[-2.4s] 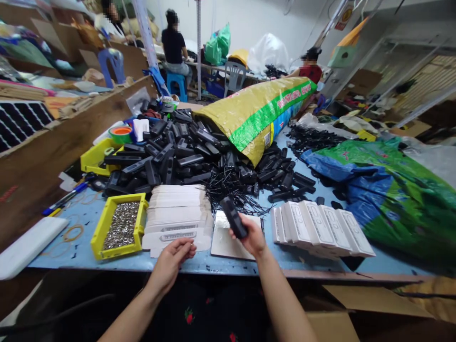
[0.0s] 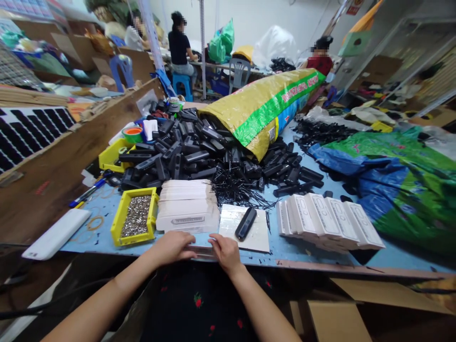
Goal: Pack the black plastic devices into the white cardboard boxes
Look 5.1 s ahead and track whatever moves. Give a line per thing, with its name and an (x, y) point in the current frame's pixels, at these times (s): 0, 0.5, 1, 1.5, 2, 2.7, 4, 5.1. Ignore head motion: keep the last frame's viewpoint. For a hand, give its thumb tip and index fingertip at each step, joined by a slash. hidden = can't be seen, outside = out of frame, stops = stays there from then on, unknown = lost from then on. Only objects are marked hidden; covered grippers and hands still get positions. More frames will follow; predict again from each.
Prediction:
white cardboard box: (202, 249) (207, 280) (195, 260) (200, 265) (200, 246) (193, 235) (206, 232) (210, 233)
black plastic device: (246, 223) (246, 223) (246, 223) (246, 223) (246, 225) (233, 235) (209, 227) hidden
left hand: (196, 252)/(192, 248) (207, 252)/(216, 256) (212, 271)/(214, 236) (220, 257)/(210, 214) (194, 229)/(192, 215) (184, 226)/(188, 220) (211, 242)/(206, 215) (214, 236)/(206, 207)
right hand: (211, 239)/(207, 235) (217, 243)/(216, 232) (215, 258)/(219, 257) (217, 247)/(209, 234) (252, 231)/(239, 222) (227, 227)/(229, 213) (264, 197)/(264, 189) (214, 229)/(208, 219)

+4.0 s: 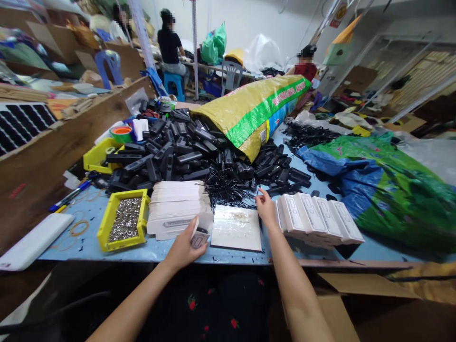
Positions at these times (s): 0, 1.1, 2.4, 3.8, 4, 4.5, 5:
white cardboard box: (199, 236) (203, 237) (346, 221) stops
white cardboard box: (175, 226) (175, 226) (175, 226) (182, 226) (186, 236) (192, 250) (199, 255)
black plastic device: hidden hidden (262, 178) (246, 226) (242, 230) (245, 227) (245, 227)
left hand: (204, 246)/(199, 219) (206, 240)/(199, 211) (131, 227)/(130, 225) (178, 236)/(180, 226) (192, 238)/(197, 233) (199, 262)/(199, 228) (214, 256)/(203, 216)
right hand: (256, 199)/(256, 192) (207, 233)/(201, 223) (264, 187)/(263, 183) (245, 215)/(249, 212) (236, 221)/(240, 211) (212, 245)/(213, 245) (211, 239)/(203, 231)

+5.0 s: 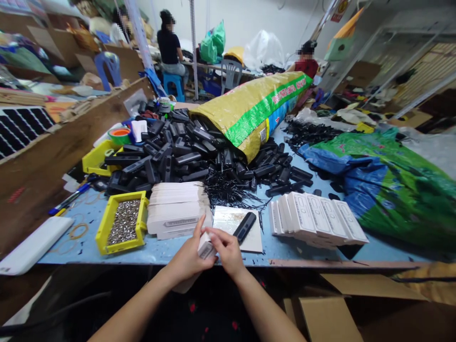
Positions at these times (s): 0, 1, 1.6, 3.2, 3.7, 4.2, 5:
white cardboard box: (350, 221) (350, 221) (350, 221) (350, 221) (228, 237) (351, 219) (356, 220)
white cardboard box: (198, 256) (201, 240) (197, 237) (201, 232) hidden hidden hidden
black plastic device: (244, 228) (201, 238) hidden hidden hidden hidden hidden
left hand: (214, 256)/(202, 216) (201, 252)/(191, 229) (202, 245)/(196, 220) (210, 240)/(198, 209) (190, 229)/(182, 208) (136, 218)/(136, 222) (138, 237)/(137, 233)
right hand: (210, 240)/(202, 231) (215, 226)/(214, 214) (238, 203)/(234, 204) (203, 229)/(198, 222) (225, 253)/(233, 219) (352, 217)/(355, 215) (257, 185)/(259, 176)

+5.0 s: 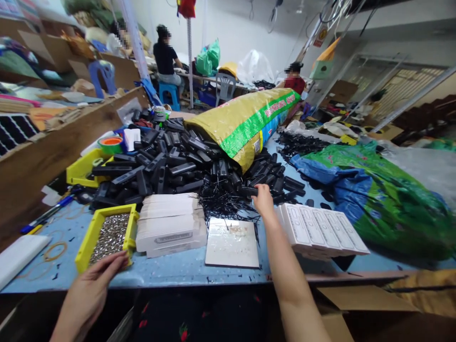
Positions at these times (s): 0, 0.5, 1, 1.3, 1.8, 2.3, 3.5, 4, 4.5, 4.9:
white cardboard box: (172, 239) (172, 239) (172, 239) (172, 239) (172, 239) (175, 244) (191, 286) (185, 273) (192, 253) (191, 253)
black plastic device: (248, 191) (238, 244) (233, 251) (229, 246) (233, 251) (237, 244) (239, 244) (238, 244) (226, 248) (193, 251)
left hand: (126, 260)/(125, 254) (209, 252)/(206, 247) (201, 253)/(197, 249) (208, 258)/(201, 253) (177, 250)/(180, 235) (168, 253)/(173, 240) (210, 281)/(199, 233) (180, 252)/(177, 235) (193, 262)/(186, 246) (194, 261)/(188, 239)
right hand: (252, 197)/(254, 188) (245, 237)/(241, 229) (239, 243)/(240, 236) (243, 229)/(240, 233) (224, 249)/(227, 249) (240, 230)/(244, 224) (210, 268)/(199, 253) (241, 256)/(227, 246) (213, 256)/(220, 234) (225, 222)/(222, 224)

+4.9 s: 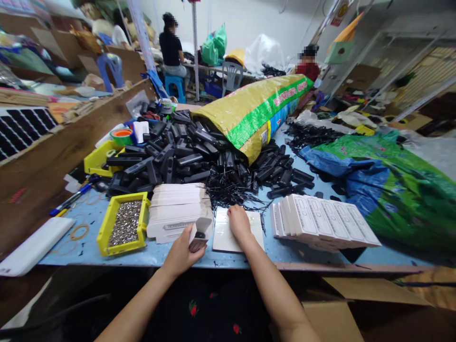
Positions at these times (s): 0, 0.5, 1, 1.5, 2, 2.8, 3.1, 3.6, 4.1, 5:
white cardboard box: (199, 237) (201, 237) (202, 236) (205, 237) (205, 239) (201, 244) (320, 208) (332, 215) stops
black plastic device: hidden hidden hidden hidden hidden hidden hidden hidden (236, 230) (250, 237)
left hand: (201, 246)/(196, 225) (204, 246)/(200, 223) (205, 245)/(199, 222) (206, 247)/(205, 221) (210, 247)/(200, 216) (205, 234)/(195, 214) (140, 220)/(136, 209) (131, 224)/(134, 223) (206, 232)/(206, 231) (199, 240)/(195, 227)
right hand: (231, 212)/(228, 213) (237, 215)/(234, 217) (238, 215)/(237, 216) (218, 239)/(210, 230) (215, 228)/(210, 220) (194, 267)/(209, 225) (316, 221)/(329, 209) (263, 180)/(261, 170) (241, 214)/(239, 211) (247, 228)/(244, 230)

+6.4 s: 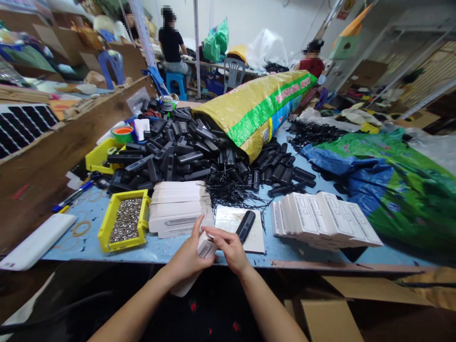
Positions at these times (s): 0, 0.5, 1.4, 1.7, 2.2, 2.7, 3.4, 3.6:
white cardboard box: (197, 258) (196, 263) (195, 239) (193, 232) (197, 231) (204, 229) (202, 232) (205, 240)
black plastic device: (245, 226) (245, 226) (197, 236) hidden hidden hidden hidden hidden
thin black stick: hidden hidden hidden hidden (254, 206) (214, 221) hidden hidden
left hand: (213, 254)/(201, 214) (214, 252)/(208, 216) (199, 249)/(191, 228) (199, 241)/(189, 221) (200, 240)/(195, 218) (205, 239)/(200, 214) (209, 237)/(197, 211) (195, 230)/(190, 211)
right hand: (213, 239)/(204, 231) (215, 247)/(206, 229) (244, 205)/(237, 204) (256, 203)/(253, 204) (256, 207)/(252, 209) (221, 213)/(220, 213) (203, 240)/(198, 224) (204, 259)/(216, 218)

